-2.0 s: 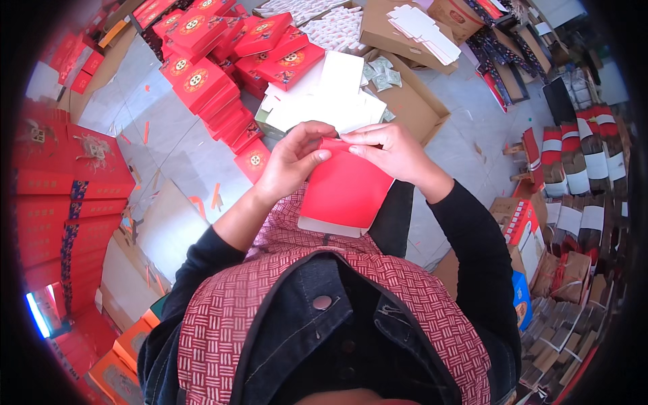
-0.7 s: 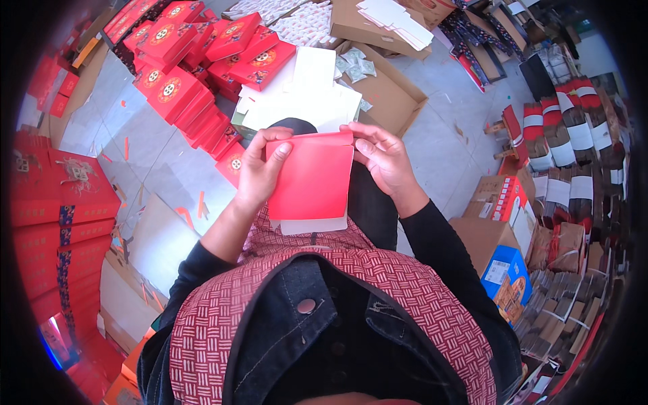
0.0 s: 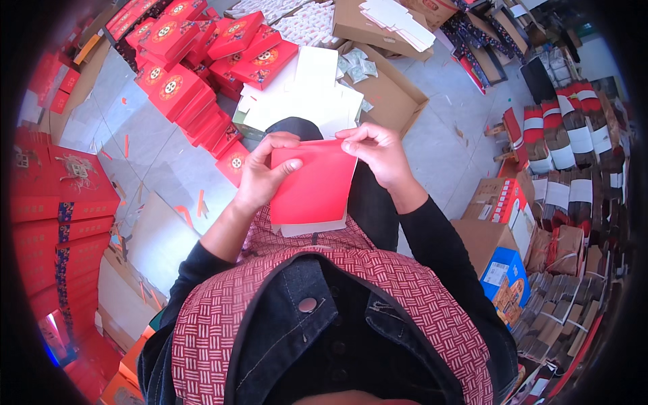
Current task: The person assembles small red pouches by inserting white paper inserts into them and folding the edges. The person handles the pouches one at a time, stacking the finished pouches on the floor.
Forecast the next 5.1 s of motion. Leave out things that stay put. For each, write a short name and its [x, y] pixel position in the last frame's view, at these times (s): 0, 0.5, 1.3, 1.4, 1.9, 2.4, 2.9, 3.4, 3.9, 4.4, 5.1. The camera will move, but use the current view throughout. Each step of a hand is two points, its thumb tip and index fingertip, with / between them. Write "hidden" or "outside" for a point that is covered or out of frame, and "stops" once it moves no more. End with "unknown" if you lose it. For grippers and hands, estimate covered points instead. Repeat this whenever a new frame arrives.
red cardboard pouch box with gold emblem: [311, 186] [299, 188] [291, 195] [291, 194] [292, 194] [295, 191] [278, 175] [280, 190] [279, 189] [282, 191] [287, 190]
left hand: [300, 163]/[295, 146] [312, 159]/[317, 134] [304, 164]/[309, 147] [304, 163]/[310, 145] [303, 163]/[314, 141] [264, 163]/[247, 131] [270, 116]/[283, 109] [268, 133]/[278, 132] [263, 136]/[274, 132] [266, 138]/[278, 134] [266, 131]/[274, 135]
right hand: [346, 147]/[345, 139] [333, 151]/[329, 139] [323, 161]/[316, 142] [322, 160]/[319, 139] [324, 155]/[319, 136] [331, 149]/[326, 138] [334, 146]/[334, 145] [335, 155]/[330, 157] [331, 164]/[330, 150] [337, 162]/[334, 158] [342, 158]/[338, 132]

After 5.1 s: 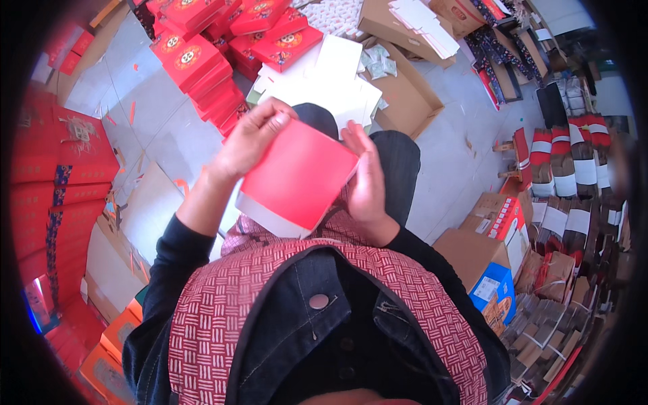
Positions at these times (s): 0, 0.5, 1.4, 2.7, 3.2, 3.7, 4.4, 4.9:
red cardboard pouch box with gold emblem: [298, 176] [312, 96] [317, 43] [402, 174] [401, 153] [396, 148] [397, 155] [393, 154]
left hand: [285, 113]/[292, 118] [278, 51]/[280, 57] [309, 64]/[298, 48] [369, 152]/[373, 146] [372, 133]/[378, 126] [369, 132]/[359, 112] [376, 137]/[370, 129] [367, 138]/[362, 135]
right hand: [359, 151]/[357, 124] [385, 67]/[375, 66] [381, 68]/[384, 63] [429, 136]/[415, 131] [399, 112]/[387, 114] [389, 117]/[375, 108] [388, 122]/[376, 120] [408, 110]/[397, 104]

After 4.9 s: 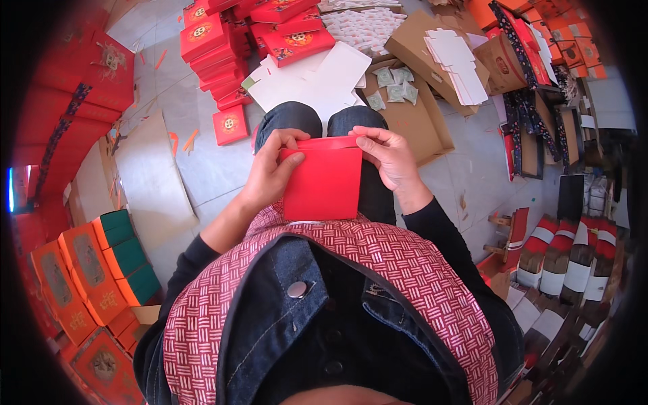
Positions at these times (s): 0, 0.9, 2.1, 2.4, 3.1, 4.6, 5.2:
red cardboard pouch box with gold emblem: [323, 180] [324, 184] [278, 111] [227, 129] [238, 131] [234, 120] [234, 120]
red and white foldable pouch box: [314, 83] [314, 83] [314, 83] [314, 83] [314, 83] [296, 85] [377, 135]
left hand: [299, 155]/[294, 150] [306, 157]/[300, 147] [235, 136]/[238, 115] [213, 153]/[215, 143] [228, 136]/[219, 142] [208, 157]/[200, 148] [271, 161]/[270, 149]
right hand: [361, 140]/[355, 131] [363, 159]/[360, 153] [281, 146]/[279, 136] [274, 140]/[283, 126] [314, 142]/[320, 117] [326, 91]/[325, 88] [382, 220]/[376, 204]

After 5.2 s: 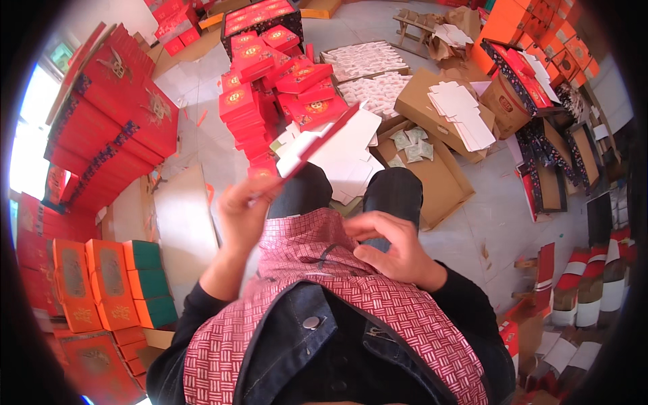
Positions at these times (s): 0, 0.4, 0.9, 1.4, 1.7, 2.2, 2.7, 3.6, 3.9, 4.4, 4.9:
red and white foldable pouch box: [316, 144] [360, 215] [351, 220] [359, 166] [388, 143] [410, 188] [384, 225] [371, 234] stops
left hand: [280, 195]/[279, 185] [298, 244]/[300, 237] [314, 220]/[317, 218] [317, 180]/[320, 179] [382, 239]/[414, 211] [342, 214]/[358, 180] [368, 230]/[378, 201] [361, 232]/[357, 211] [361, 220]/[363, 215] [358, 213]/[363, 214] [360, 222]/[357, 208]
right hand: [367, 240]/[361, 227] [383, 165]/[365, 158] [378, 222]/[356, 197] [384, 186]/[404, 155] [424, 178]/[429, 167] [443, 172]/[439, 167] [428, 211]/[422, 204] [382, 211]/[371, 199] [383, 211]/[368, 198] [381, 207]/[375, 198] [378, 208]/[374, 205]

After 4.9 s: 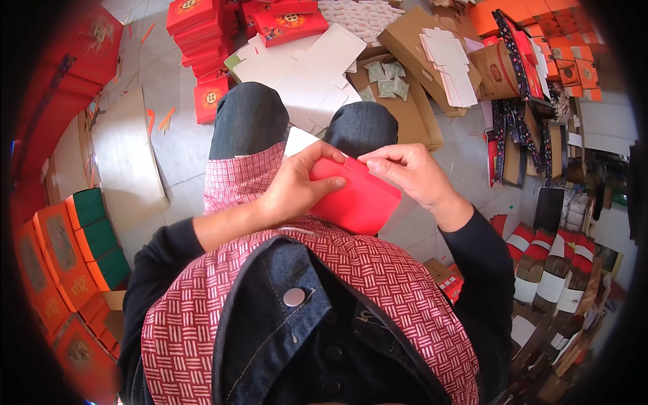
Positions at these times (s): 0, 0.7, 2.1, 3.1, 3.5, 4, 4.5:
red and white foldable pouch box: [351, 189] [350, 188] [345, 188] [355, 155] [359, 164] [371, 177] [367, 177]
left hand: [344, 179]/[341, 160] [339, 181]/[333, 158] [341, 170]/[342, 170] [346, 145]/[329, 101] [340, 116]/[347, 119] [353, 130]/[362, 129] [346, 133]/[358, 117]
right hand: [368, 166]/[361, 158] [362, 166]/[349, 149] [370, 195]/[357, 170] [393, 151]/[400, 125] [401, 142]/[394, 128] [391, 135]/[386, 128] [382, 139]/[372, 127]

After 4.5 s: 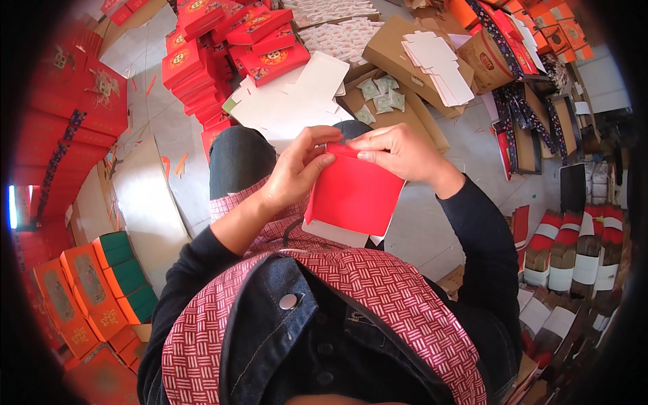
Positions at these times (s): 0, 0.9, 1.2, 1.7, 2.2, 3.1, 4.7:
left hand: [328, 156]/[336, 138] [335, 162]/[335, 150] [339, 167]/[338, 153] [334, 165]/[331, 155] [330, 166]/[329, 157] [350, 175]/[346, 169] [336, 174]/[331, 161]
right hand: [364, 154]/[354, 145] [385, 157]/[381, 149] [387, 158]/[386, 147] [400, 167]/[400, 158] [394, 161]/[393, 155] [394, 173]/[397, 168] [392, 179]/[395, 160]

